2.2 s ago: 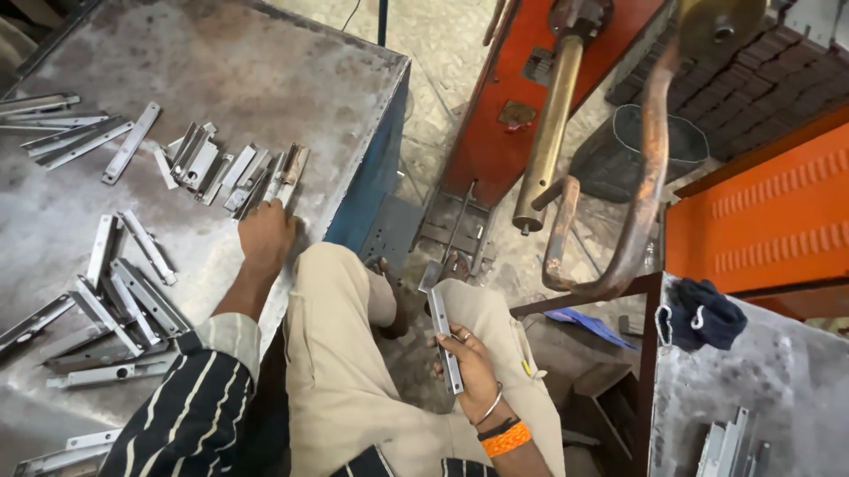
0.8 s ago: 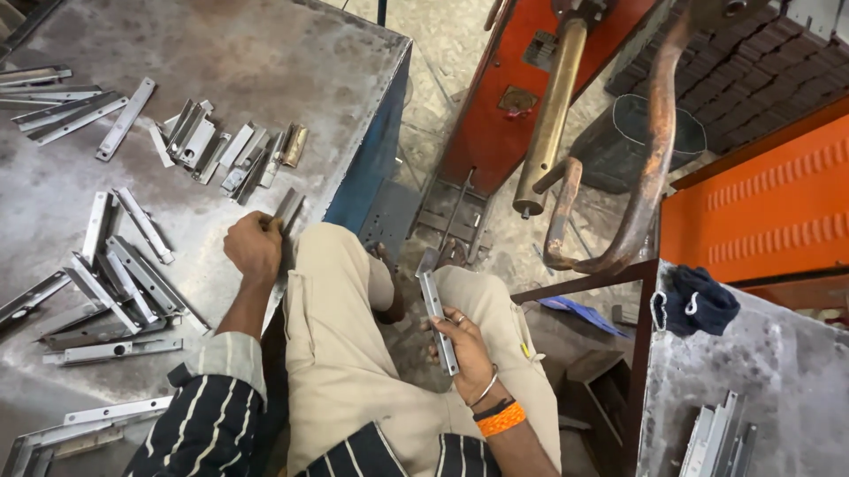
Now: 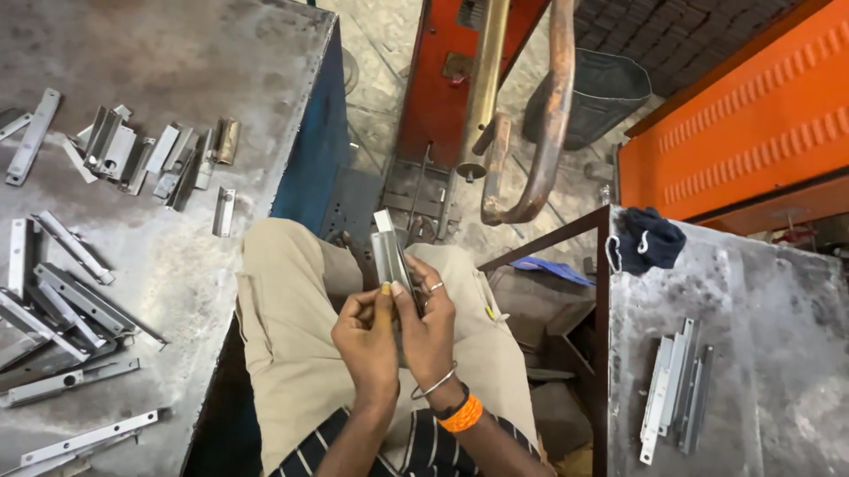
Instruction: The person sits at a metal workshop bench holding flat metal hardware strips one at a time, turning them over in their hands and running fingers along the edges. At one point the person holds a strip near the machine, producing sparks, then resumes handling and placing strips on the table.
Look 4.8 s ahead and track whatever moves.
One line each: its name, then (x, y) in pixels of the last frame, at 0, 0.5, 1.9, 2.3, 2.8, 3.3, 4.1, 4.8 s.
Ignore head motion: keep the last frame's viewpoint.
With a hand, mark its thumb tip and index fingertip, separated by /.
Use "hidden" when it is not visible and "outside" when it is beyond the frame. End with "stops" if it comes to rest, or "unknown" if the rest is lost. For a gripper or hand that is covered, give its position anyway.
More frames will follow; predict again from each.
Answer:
long metal strip with holes: (395, 258) (387, 269) (426, 260) (430, 260) (439, 260) (484, 260) (508, 239) (516, 175)
short metal channel piece: (385, 261) (383, 276) (426, 264) (430, 265) (439, 262) (483, 264) (508, 243) (515, 179)
left hand: (383, 291)/(388, 295) (383, 280)/(403, 258) (421, 279)/(447, 264) (428, 282)/(447, 252) (436, 279)/(460, 254) (486, 278)/(505, 257) (511, 243)/(532, 258) (505, 245)/(500, 211)
right hand: (396, 285)/(406, 255) (406, 305)/(404, 272) (443, 312)/(446, 290) (449, 311)/(451, 291) (451, 311)/(454, 289) (492, 314)/(499, 297) (511, 292)/(521, 272) (501, 241)/(517, 202)

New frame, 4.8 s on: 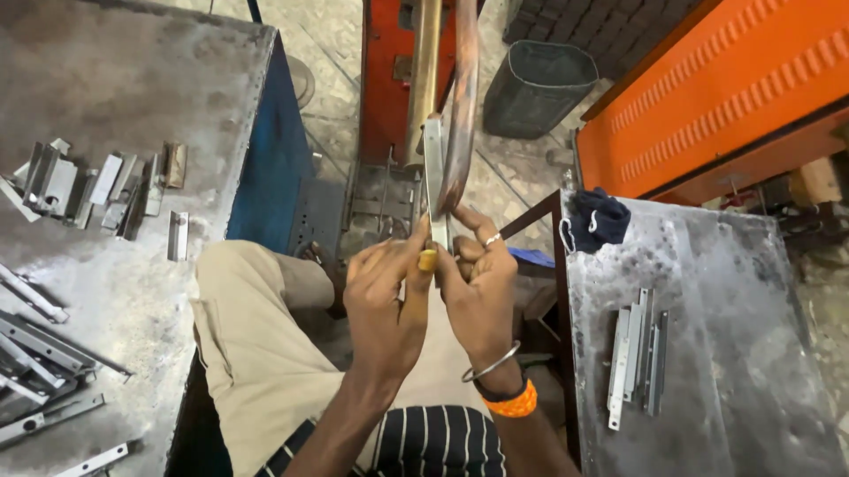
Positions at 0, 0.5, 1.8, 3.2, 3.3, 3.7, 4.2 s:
long metal strip with holes: (436, 186) (432, 223) hidden hidden hidden hidden hidden
short metal channel piece: (436, 189) (432, 227) hidden hidden hidden hidden hidden
long metal strip with holes: (618, 368) (618, 368) (618, 368) (631, 359) (640, 337) (415, 300) (304, 292)
left hand: (428, 258)/(423, 223) (428, 293)/(420, 258) (227, 301)/(226, 292) (446, 316)/(448, 309) (448, 316)/(451, 309) (411, 304)/(418, 292) (331, 292)/(344, 294)
right hand: (434, 252)/(447, 211) (433, 280)/(446, 240) (361, 344)/(361, 324) (611, 369)/(621, 371) (598, 354)/(608, 356) (422, 322)/(427, 311) (353, 322)/(355, 295)

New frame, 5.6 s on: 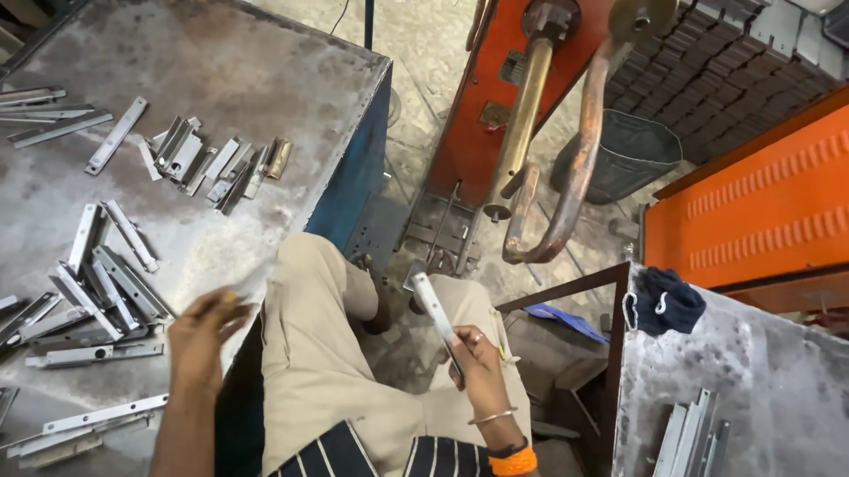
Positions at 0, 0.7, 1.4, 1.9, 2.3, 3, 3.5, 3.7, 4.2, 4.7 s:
short metal channel piece: (252, 282) (423, 332) (430, 300) (453, 308) (460, 310) (469, 311) (468, 306) (469, 308) (540, 298) (541, 301)
long metal strip with holes: (438, 322) (440, 333) (438, 310) (470, 322) (479, 323) (491, 323) (493, 318) (496, 320) (584, 308) (590, 308)
left hand: (232, 301)/(234, 293) (406, 318)/(415, 327) (433, 307)/(449, 295) (453, 318)/(475, 301) (457, 320)/(483, 301) (464, 323)/(484, 295) (466, 316)/(493, 306) (465, 314)/(490, 303) (537, 309)/(562, 304) (543, 297)/(567, 298)
right hand: (455, 339)/(450, 337) (451, 348)/(448, 331) (450, 349)/(449, 322) (466, 349)/(472, 350) (470, 353)/(479, 358) (477, 357)/(483, 357) (477, 362)/(485, 351) (478, 366)/(484, 346) (538, 346)/(548, 349) (543, 343)/(552, 344)

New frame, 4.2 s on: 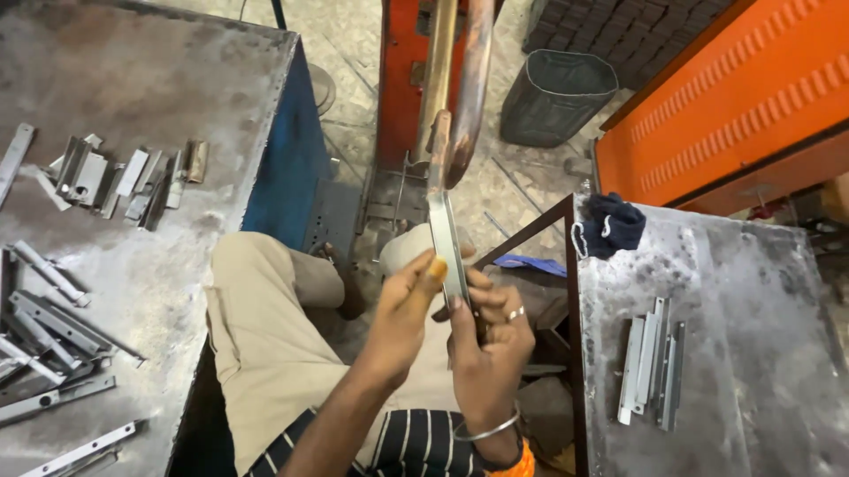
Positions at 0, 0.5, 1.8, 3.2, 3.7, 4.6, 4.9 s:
short metal channel piece: (447, 252) (450, 255) (446, 216) hidden hidden hidden hidden
long metal strip with holes: (447, 249) (445, 255) (447, 221) (43, 445) stops
long metal strip with holes: hidden hidden hidden hidden (632, 336) (523, 300) (410, 298)
left hand: (440, 263)/(469, 253) (441, 250)/(474, 246) (449, 284)/(432, 234) (226, 319)/(203, 309) (479, 332)/(480, 313) (467, 323)/(469, 307) (404, 305)/(399, 283)
right hand: (455, 299)/(464, 300) (458, 295)/(468, 294) (451, 275)/(460, 243) (401, 306)/(392, 297) (612, 355)/(618, 348) (537, 322)/(534, 323) (428, 312)/(430, 313)

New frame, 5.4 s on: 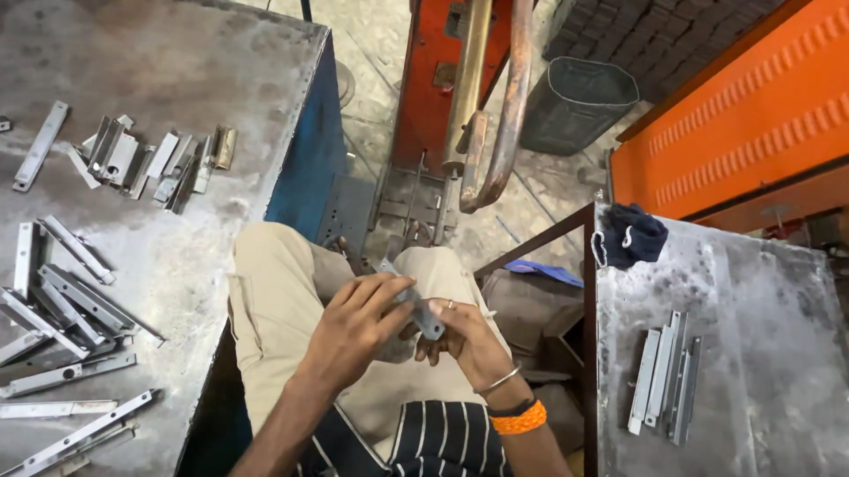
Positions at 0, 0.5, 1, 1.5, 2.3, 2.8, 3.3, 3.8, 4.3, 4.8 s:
long metal strip with holes: (411, 301) (400, 285) (381, 273) (394, 270) (387, 275) (385, 276) (385, 276) (384, 275) (384, 276) (389, 255)
short metal channel piece: hidden hidden hidden hidden hidden (202, 196) (210, 206) (208, 209) (297, 198) (387, 255)
left hand: (389, 324)/(404, 302) (374, 278)/(363, 248) (367, 250)/(371, 235) (260, 181)/(246, 158) (242, 193)/(224, 165) (208, 211)/(183, 199) (225, 207)/(199, 218) (213, 208)/(191, 216) (290, 220)/(282, 210) (381, 263)/(392, 252)
right hand: (447, 301)/(418, 310) (419, 328)/(408, 302) (392, 301)/(385, 288) (398, 291)/(395, 284) (391, 296)/(388, 290) (387, 299)/(385, 292) (388, 300)/(386, 289) (385, 298)/(384, 287) (388, 302)/(384, 287) (395, 302)/(401, 267)

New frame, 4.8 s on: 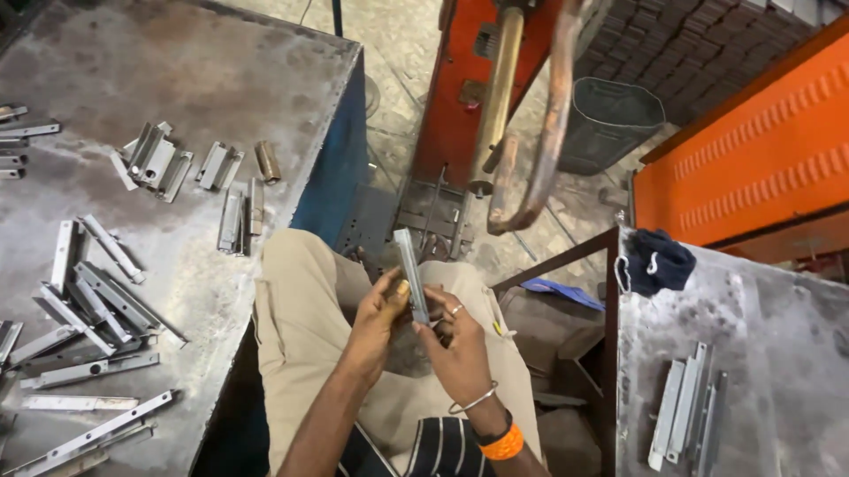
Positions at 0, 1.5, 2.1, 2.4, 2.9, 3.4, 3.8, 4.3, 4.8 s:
long metal strip with holes: (413, 278) (422, 269) (433, 266) (439, 265) (446, 262) (447, 262) (443, 263) (448, 267) (504, 269)
short metal channel piece: (410, 278) (421, 272) (433, 269) (438, 267) (446, 265) (446, 264) (440, 263) (448, 269) (504, 272)
left hand: (404, 286)/(414, 274) (414, 271)/(435, 269) (430, 278)/(447, 264) (435, 279)/(452, 263) (442, 274)/(461, 259) (443, 272)/(462, 263) (437, 271)/(454, 257) (444, 278)/(465, 268) (500, 286)/(516, 264)
right hand: (417, 327)/(423, 291) (434, 311)/(435, 281) (442, 316)/(447, 286) (446, 312)/(451, 286) (454, 308)/(459, 289) (455, 308)/(458, 290) (451, 317)/(453, 285) (455, 311)/(459, 293) (502, 321)/(507, 306)

